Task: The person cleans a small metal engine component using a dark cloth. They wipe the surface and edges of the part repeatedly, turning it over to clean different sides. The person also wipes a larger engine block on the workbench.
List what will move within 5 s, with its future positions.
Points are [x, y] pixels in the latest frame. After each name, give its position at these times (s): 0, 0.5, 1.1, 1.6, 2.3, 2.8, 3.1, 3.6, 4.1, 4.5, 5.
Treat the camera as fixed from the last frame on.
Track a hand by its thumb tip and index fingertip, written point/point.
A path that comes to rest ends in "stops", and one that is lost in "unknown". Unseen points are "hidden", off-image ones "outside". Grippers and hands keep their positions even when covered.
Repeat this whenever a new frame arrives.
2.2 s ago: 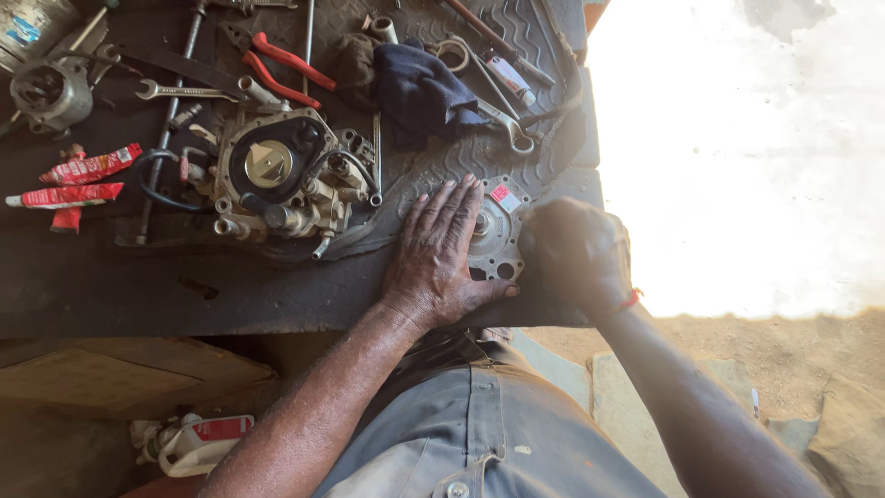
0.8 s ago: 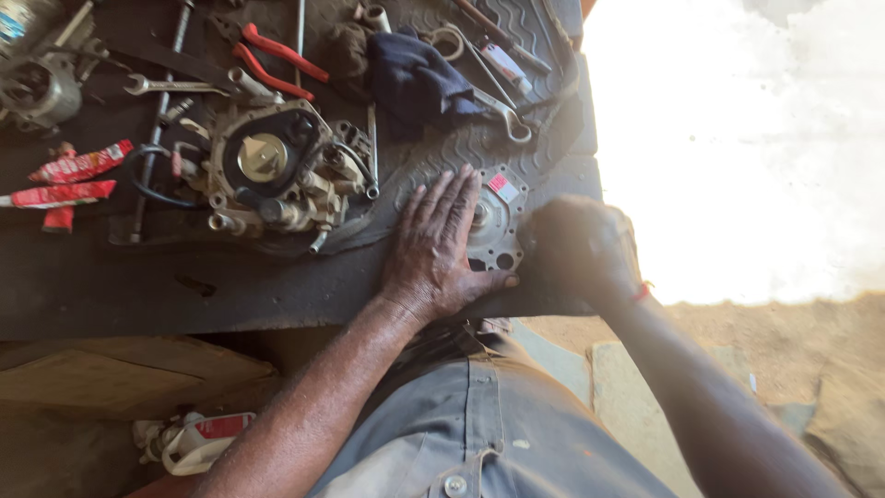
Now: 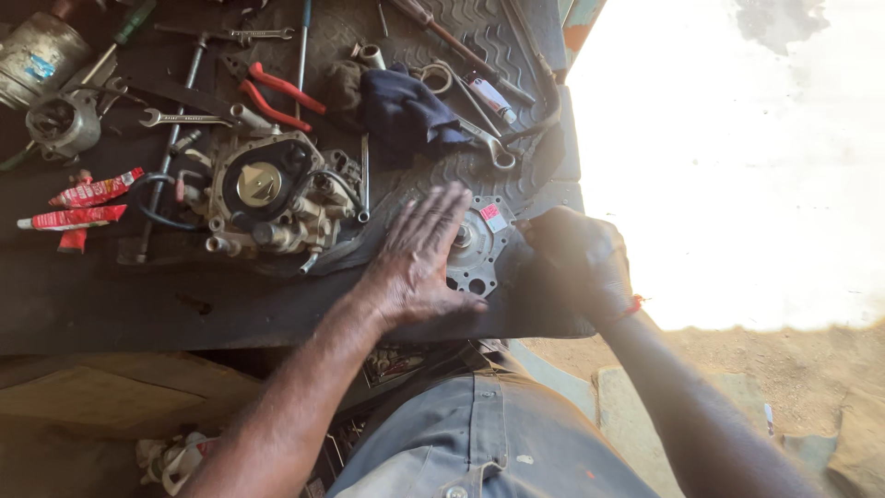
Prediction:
round metal cover plate with red and white sticker: [473, 243] [483, 235] stops
small dark scraper blade: [520, 224] [534, 214] hidden hidden hidden hidden hidden [536, 212] hidden hidden hidden
left hand: [486, 315]/[463, 189] [503, 303]/[461, 187] [499, 274]/[461, 195] [500, 272]/[463, 193] [496, 269]/[459, 192] [498, 272]/[462, 193] [498, 271]/[459, 194] [487, 277]/[462, 206] [515, 283]/[463, 201] stops
right hand: [525, 240]/[531, 234] [557, 226]/[551, 211] [554, 228]/[547, 223] [553, 234]/[548, 233] [546, 240]/[542, 237] [547, 248]/[538, 245] [548, 263]/[540, 254] [564, 220]/[558, 213] [526, 203]/[522, 193] [525, 206]/[524, 203] [539, 223]/[535, 217]

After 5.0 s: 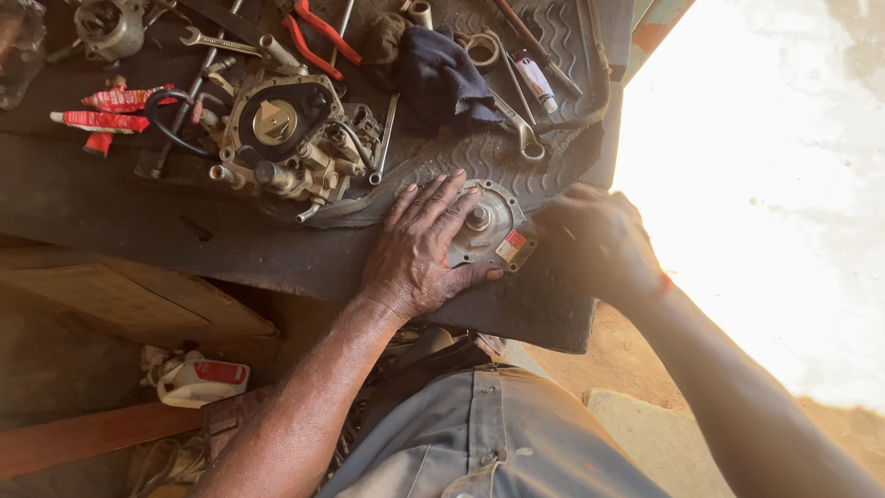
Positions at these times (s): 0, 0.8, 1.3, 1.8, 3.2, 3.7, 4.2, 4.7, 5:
round metal cover plate with red and white sticker: [485, 225] [488, 226] [487, 227] [484, 223] [473, 232] [464, 223] [462, 225] [459, 226] [452, 223]
left hand: [500, 278]/[470, 190] [501, 278]/[474, 188] [502, 280]/[474, 189] [495, 274]/[470, 184] [464, 275]/[460, 194] [434, 259]/[420, 201] [435, 257]/[421, 206] [428, 242]/[404, 236] [441, 261]/[415, 182]
right hand: [543, 226]/[540, 219] [552, 245]/[552, 238] [536, 227]/[535, 222] [517, 202]/[520, 196] [515, 209]/[493, 205] [518, 201]/[509, 197] [507, 250]/[496, 247] [525, 258]/[515, 256] [524, 274]/[515, 272]

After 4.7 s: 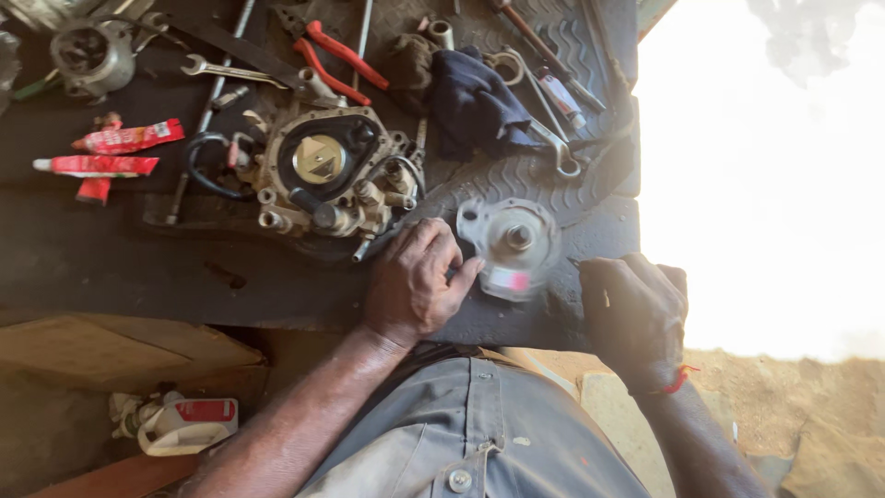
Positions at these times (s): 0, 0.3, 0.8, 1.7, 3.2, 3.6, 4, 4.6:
round metal cover plate with red and white sticker: [512, 246] [516, 247] [512, 242] [521, 241] [526, 241] [521, 239] [522, 231] [522, 197]
small dark scraper blade: hidden hidden hidden [567, 218] [563, 267] [571, 259] [578, 250] [590, 238]
left hand: [479, 264]/[454, 260] [505, 286]/[473, 206] [509, 304]/[470, 201] [507, 295]/[483, 197] [515, 292]/[495, 220] [513, 291]/[491, 219] [509, 282]/[484, 211] [504, 230]/[531, 203]
right hand: [589, 276]/[582, 275] [587, 291]/[580, 291] [554, 290]/[557, 276] [588, 226]/[574, 216] [585, 277]/[583, 270] [557, 291]/[556, 287] [566, 281]/[560, 273] [599, 251]/[600, 245]

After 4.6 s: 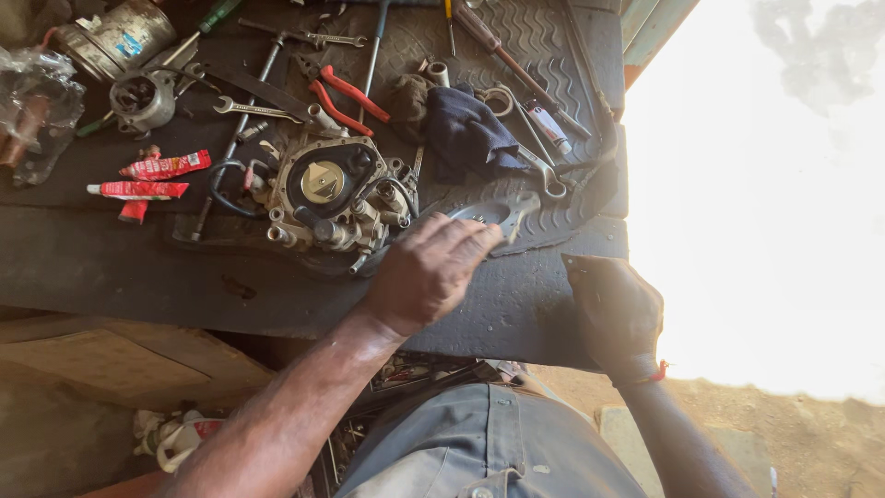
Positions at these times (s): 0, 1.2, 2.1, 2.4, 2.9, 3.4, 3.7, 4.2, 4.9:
round metal cover plate with red and white sticker: [495, 217] [510, 254] [502, 248] [500, 249] [499, 252] [514, 263] [515, 256] stops
small dark scraper blade: [568, 260] [574, 256] hidden hidden hidden hidden hidden hidden [563, 242]
left hand: [479, 247]/[501, 222] [513, 302]/[508, 207] [524, 291]/[488, 203] [523, 295]/[485, 205] [516, 299]/[487, 212] [527, 325]/[490, 208] [535, 314]/[489, 209] [537, 315]/[494, 209] [524, 308]/[507, 215]
right hand: [577, 273]/[578, 267] [588, 272]/[584, 263] [536, 257]/[531, 259] [529, 254]/[527, 253] [547, 249]/[546, 242] [581, 291]/[578, 281] [571, 254]/[563, 249] [586, 296]/[571, 286] [569, 249]/[569, 238]

